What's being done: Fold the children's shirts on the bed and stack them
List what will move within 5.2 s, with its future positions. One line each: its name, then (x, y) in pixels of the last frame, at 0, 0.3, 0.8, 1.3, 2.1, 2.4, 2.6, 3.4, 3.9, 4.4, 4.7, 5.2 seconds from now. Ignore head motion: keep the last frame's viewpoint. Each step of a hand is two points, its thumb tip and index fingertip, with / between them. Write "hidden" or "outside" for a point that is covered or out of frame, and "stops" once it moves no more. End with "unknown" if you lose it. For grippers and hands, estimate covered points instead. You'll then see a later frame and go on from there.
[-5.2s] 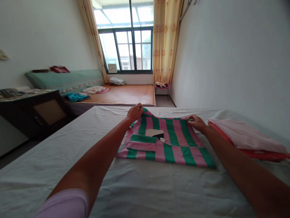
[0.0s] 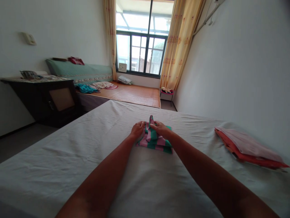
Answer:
green and pink striped shirt: (155, 137) (156, 138) (162, 137) (163, 136) (249, 139) (250, 139) (249, 140) (230, 125) (136, 128) (116, 133) (108, 104) (83, 128)
light pink shirt: (249, 145) (249, 145) (249, 145) (249, 145) hidden hidden hidden (230, 132) (143, 133) (121, 137) (119, 146) (119, 146)
red shirt with white lettering: (247, 158) (247, 158) (247, 158) (247, 158) (247, 158) (247, 158) (249, 154) (225, 137) (146, 132) (130, 135) (117, 147) (117, 147)
rust orange shirt: hidden hidden hidden hidden (236, 146) (236, 146) (234, 147) (187, 140) (150, 135) (137, 143) (141, 139) (141, 139)
white cartoon-print T-shirt: hidden hidden hidden hidden hidden hidden hidden (236, 141) (147, 108) (137, 123) (140, 106) (140, 140)
left hand: (144, 121)/(146, 124) (150, 125)/(154, 123) (156, 136)/(157, 128) (156, 135)/(156, 128) (152, 128)/(151, 125) (152, 129)/(151, 126) (153, 130)/(151, 127) (156, 129)/(156, 127) (132, 120)/(133, 117) (121, 126)/(120, 129) (99, 86)/(99, 87) (103, 119)/(106, 120)
right hand: (151, 124)/(151, 125) (155, 131)/(153, 127) (170, 136)/(172, 129) (168, 131)/(167, 132) (268, 144)/(268, 147) (283, 154)/(281, 159) (277, 150)/(280, 157) (240, 123)/(240, 122) (157, 113)/(153, 115) (133, 123)/(133, 123) (149, 92)/(151, 92) (151, 108)/(149, 106)

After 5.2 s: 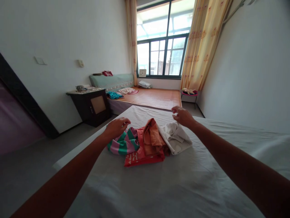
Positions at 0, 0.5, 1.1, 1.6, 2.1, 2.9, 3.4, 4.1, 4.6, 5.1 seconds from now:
light pink shirt: (145, 157) (145, 157) (145, 157) (145, 157) (145, 157) (138, 153) (139, 133) (133, 116) (129, 123) (127, 140)
red shirt with white lettering: (141, 153) (141, 153) (144, 147) (142, 133) (145, 127) (161, 122) (166, 135) (167, 132) (155, 142) (143, 152)
rust orange shirt: (153, 137) (151, 135) (181, 132) (186, 144) (186, 144) (186, 144) (186, 144) (186, 144) (186, 144) (175, 135)
left hand: (129, 126)/(132, 126) (140, 136)/(143, 138) (141, 139)/(140, 140) (150, 103)/(151, 103) (152, 86)/(154, 86) (141, 139)/(141, 138) (141, 116)/(141, 115) (130, 94)/(131, 94) (132, 96)/(129, 95) (123, 144)/(128, 132)
right hand: (173, 116)/(171, 114) (151, 128)/(151, 128) (176, 91)/(176, 90) (152, 121)/(149, 119) unknown

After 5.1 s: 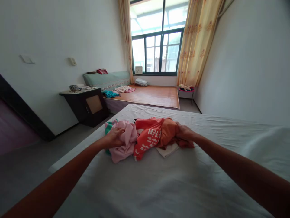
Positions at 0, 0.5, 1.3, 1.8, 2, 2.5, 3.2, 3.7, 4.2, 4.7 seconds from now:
light pink shirt: (124, 140) (123, 122) (124, 155) stops
rust orange shirt: (173, 133) (142, 98) (138, 128) (138, 130) (137, 129) (136, 132) hidden hidden hidden (130, 126)
white cartoon-print T-shirt: (168, 150) (150, 135) (158, 131) (157, 133) (160, 131) (161, 127) (143, 137) (142, 148) (157, 149) (200, 156)
left hand: (122, 144)/(126, 132) (117, 115)/(118, 116) (136, 133)/(139, 130) (127, 134)/(130, 135) (124, 135)/(126, 135) (123, 136)/(126, 137) (118, 114)/(117, 108) (122, 149)/(131, 132) (143, 120)/(142, 120) (151, 138)/(155, 132)
right hand: (176, 136)/(172, 124) (154, 99)/(152, 102) (167, 120)/(166, 119) (163, 131)/(163, 130) (167, 121)/(167, 121) (167, 99)/(169, 104) (175, 103)/(176, 100) (165, 129)/(168, 119) (200, 115)/(198, 112) (244, 138)/(242, 136)

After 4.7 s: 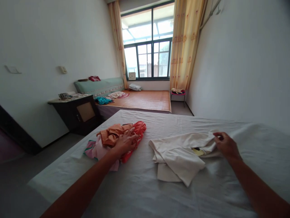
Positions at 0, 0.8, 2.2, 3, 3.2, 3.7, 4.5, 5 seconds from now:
white cartoon-print T-shirt: (181, 156) (186, 152) (185, 147) (187, 167) (182, 167) (189, 168) (195, 162) (191, 153)
left hand: (134, 143)/(139, 136) (157, 146)/(163, 143) (174, 163)/(176, 163) (150, 138)/(150, 132) (151, 140)/(149, 133) (153, 139)/(158, 136) (159, 145)/(159, 143) (157, 110)/(156, 111)
right hand: (216, 136)/(215, 134) (232, 143)/(236, 139) (233, 142)/(229, 139) (231, 144)/(229, 136) (220, 142)/(225, 134) (235, 148)/(231, 138) (227, 123)/(226, 124) (219, 113)/(221, 116)

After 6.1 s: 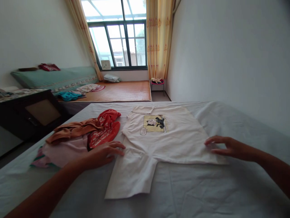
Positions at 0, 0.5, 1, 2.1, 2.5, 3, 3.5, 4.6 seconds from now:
white cartoon-print T-shirt: (161, 136) (162, 138) (159, 139) (161, 121) (163, 121) (160, 129) stops
left hand: (115, 156)/(125, 155) (117, 159)/(124, 162) (115, 165)/(118, 166) unknown
right hand: (213, 150)/(205, 143) (224, 164)/(211, 158) (222, 153)/(214, 151) (197, 118)/(199, 117) (201, 126)/(198, 126) (185, 127)/(180, 126) (185, 132)/(183, 124) (154, 122)/(150, 121)

